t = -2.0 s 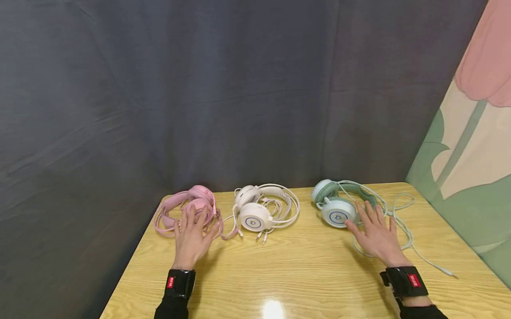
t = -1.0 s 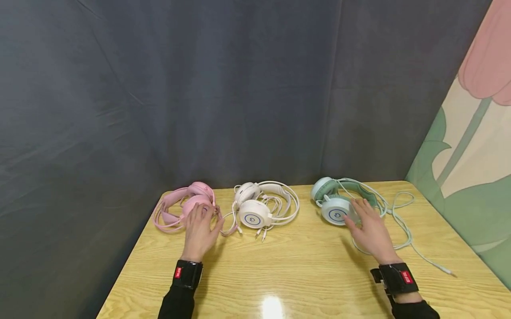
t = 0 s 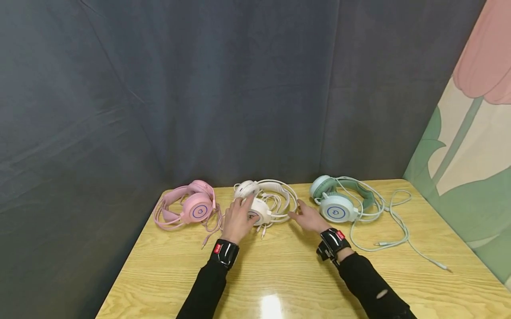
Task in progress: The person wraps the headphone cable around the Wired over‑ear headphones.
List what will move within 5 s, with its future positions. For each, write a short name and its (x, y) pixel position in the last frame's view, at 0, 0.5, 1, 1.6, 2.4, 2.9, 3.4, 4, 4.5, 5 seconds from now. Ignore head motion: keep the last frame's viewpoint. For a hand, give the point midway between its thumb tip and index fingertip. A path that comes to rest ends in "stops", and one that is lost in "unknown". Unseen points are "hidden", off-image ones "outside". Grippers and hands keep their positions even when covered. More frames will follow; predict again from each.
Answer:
white wired over-ear headphones: (266, 203) (266, 207) (268, 209) (267, 209) (268, 206) (267, 206) (270, 206) (279, 195) (286, 200) (281, 202)
left hand: (262, 206) (261, 216) (262, 216) (262, 217) (264, 237) (263, 242) (256, 250) (243, 253) (249, 206) (255, 203)
right hand: (299, 206) (300, 199) (299, 207) (296, 209) (299, 202) (297, 204) (298, 198) (315, 189) (324, 192) (317, 195)

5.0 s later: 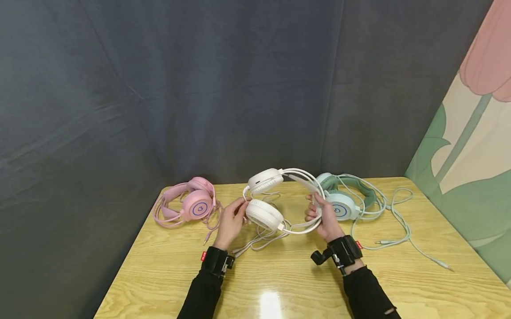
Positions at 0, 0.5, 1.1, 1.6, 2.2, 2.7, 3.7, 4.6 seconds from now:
white wired over-ear headphones: (282, 201) (278, 200) (277, 191) (279, 188) (279, 195) (275, 208) (278, 210) (285, 171)
left hand: (256, 202) (257, 210) (275, 222) (273, 219) (262, 200) (257, 175) (255, 183) (278, 216)
right hand: (318, 194) (315, 199) (316, 190) (317, 178) (309, 181) (308, 190) (319, 195) (326, 182)

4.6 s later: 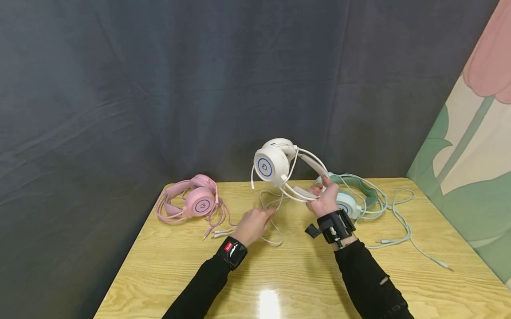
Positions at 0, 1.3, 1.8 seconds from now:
white wired over-ear headphones: (287, 170) (290, 176) (285, 187)
left hand: (279, 214) (271, 202) (261, 168)
right hand: (328, 181) (322, 172) (317, 175)

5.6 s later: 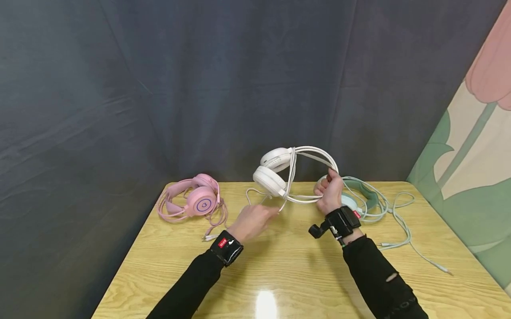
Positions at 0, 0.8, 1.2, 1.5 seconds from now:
left hand: (282, 217) (281, 207) (274, 194) (263, 176)
right hand: (336, 176) (322, 172) stops

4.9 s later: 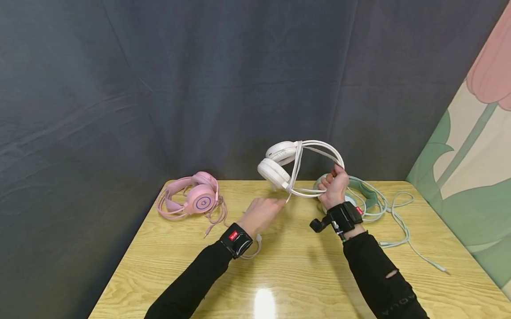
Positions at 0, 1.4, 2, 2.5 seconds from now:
white wired over-ear headphones: (297, 168) (300, 177) (293, 181) (285, 193)
left hand: (285, 208) (276, 201) (271, 182) (265, 172)
right hand: (341, 172) (334, 171) (327, 174) (319, 181)

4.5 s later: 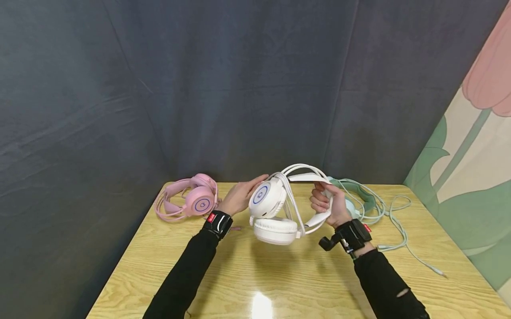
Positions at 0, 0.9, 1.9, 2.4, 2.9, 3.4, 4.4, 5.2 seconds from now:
white wired over-ear headphones: (287, 205) (289, 193) (292, 180) (291, 183) (282, 188) (278, 188) (269, 190) (268, 195)
left hand: (270, 182) (263, 204) (283, 219) (291, 211) (285, 192) (277, 198) (259, 198) (249, 188)
right hand: (329, 187) (326, 183) (334, 181) (331, 183) (316, 185) (302, 186) (299, 204) (292, 198)

